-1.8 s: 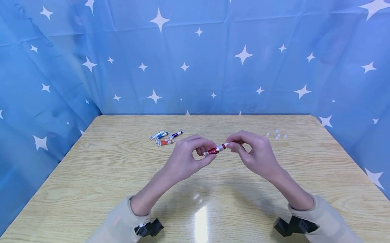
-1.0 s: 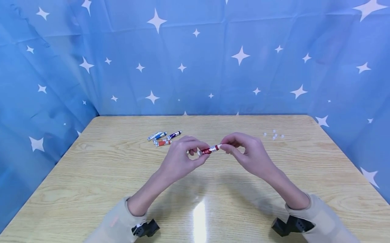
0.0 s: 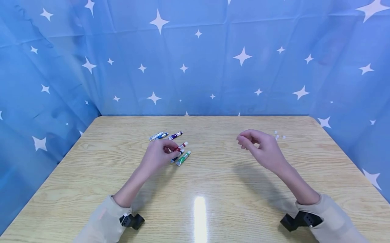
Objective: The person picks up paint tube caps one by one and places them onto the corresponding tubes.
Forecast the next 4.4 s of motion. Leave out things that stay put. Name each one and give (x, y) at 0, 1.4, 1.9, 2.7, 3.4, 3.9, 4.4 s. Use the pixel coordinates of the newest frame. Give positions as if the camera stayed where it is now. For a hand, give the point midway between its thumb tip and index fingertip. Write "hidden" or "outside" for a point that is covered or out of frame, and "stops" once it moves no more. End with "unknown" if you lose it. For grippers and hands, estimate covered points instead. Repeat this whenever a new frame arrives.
red paint tube: (178, 148) (168, 155) stops
small white cap: (186, 143) (176, 149) stops
small white cap: (276, 139) (276, 139) (276, 139) (276, 139) (276, 139) (273, 139) (264, 132)
left hand: (184, 151) (174, 154) (172, 146) (169, 146) (170, 148) (170, 149) (177, 145)
right hand: (244, 140) (260, 136) (265, 133) (279, 128) (280, 137) (280, 138) (269, 131)

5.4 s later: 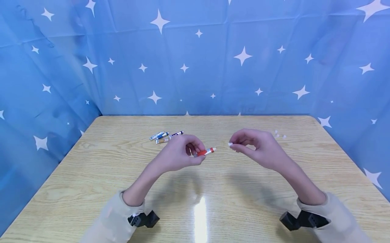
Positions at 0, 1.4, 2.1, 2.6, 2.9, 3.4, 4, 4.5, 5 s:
orange paint tube: (205, 152) (215, 158) (215, 156) (215, 156) (215, 156) (216, 156) (215, 153) (201, 150) (188, 148)
small white cap: hidden (226, 154) (227, 152) (226, 152) (226, 151) (227, 152) (226, 149) (211, 147) (196, 144)
left hand: (207, 156) (218, 162) (218, 160) (218, 160) (218, 160) (220, 161) (220, 157) (206, 155) (193, 152)

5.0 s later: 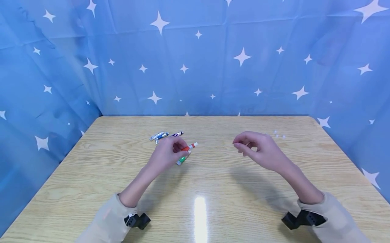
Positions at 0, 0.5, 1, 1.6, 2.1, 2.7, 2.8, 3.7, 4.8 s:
orange paint tube: (188, 148) (182, 150) (179, 155) (176, 159) stops
small white cap: (196, 144) (189, 146) (185, 152) stops
left hand: (193, 152) (185, 154) (182, 159) (178, 152) (171, 142) (169, 141) (169, 142) stops
right hand: (240, 146) (250, 144) (252, 142) (257, 137) (264, 132) (278, 123) (281, 123) (290, 133) (288, 135)

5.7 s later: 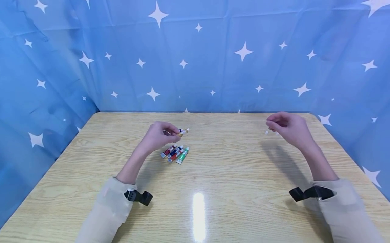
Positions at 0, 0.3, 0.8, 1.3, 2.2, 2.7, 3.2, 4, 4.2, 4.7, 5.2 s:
yellow ochre paint tube: (182, 133) (190, 136) (204, 141) (212, 148) (215, 150) (218, 153) (219, 152) (215, 146) (215, 147) (218, 149) (220, 150)
small white cap: (267, 122) (258, 122) (238, 135) (228, 144) (228, 147) (231, 150) (232, 148) (227, 142) (228, 143) (229, 145) (232, 147)
left hand: (184, 137) (192, 139) (205, 145) (214, 152) (218, 155) (221, 156) (221, 155) (218, 150) (219, 151) (221, 154) (223, 154)
right hand: (272, 123) (264, 124) (244, 137) (235, 146) (233, 149) (238, 152) (240, 144) (236, 147) stops

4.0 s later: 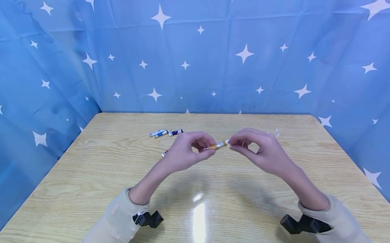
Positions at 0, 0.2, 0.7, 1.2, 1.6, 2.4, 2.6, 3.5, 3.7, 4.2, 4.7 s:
yellow ochre paint tube: (216, 146) (217, 147) (219, 149) (221, 150) (220, 148) (213, 144) (204, 143) (179, 145) (176, 148) (174, 151) (173, 152)
small white cap: (228, 142) (229, 143) (231, 145) (233, 146) (232, 144) (225, 141) (214, 139) (187, 141) (184, 145) (180, 146) (179, 146)
left hand: (220, 150) (220, 151) (222, 154) (224, 154) (224, 151) (216, 147) (207, 146) (183, 148) (180, 150) (177, 152) (178, 140)
right hand: (237, 147) (237, 146) (236, 147) (237, 147) (237, 146) (237, 144) (243, 141) (264, 136) (266, 136) (269, 134) (275, 128)

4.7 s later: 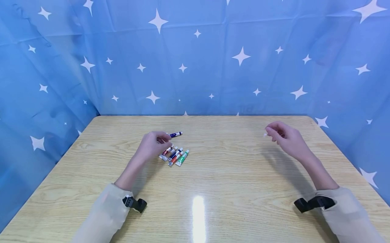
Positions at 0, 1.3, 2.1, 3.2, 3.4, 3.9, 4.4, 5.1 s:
dark purple paint tube: (175, 134) (178, 134) (178, 135) (204, 144) (206, 149) (210, 152) (212, 154) (212, 154)
small white cap: (274, 136) (274, 136) (271, 135) (229, 139) (225, 144) (220, 148) (222, 150) (224, 150)
left hand: (176, 142) (182, 136) (181, 137) (207, 147) (210, 152) (214, 155) (216, 156) (217, 156)
right hand: (272, 130) (279, 134) (277, 134) (237, 141) (233, 146) (230, 150) (232, 151) (234, 147)

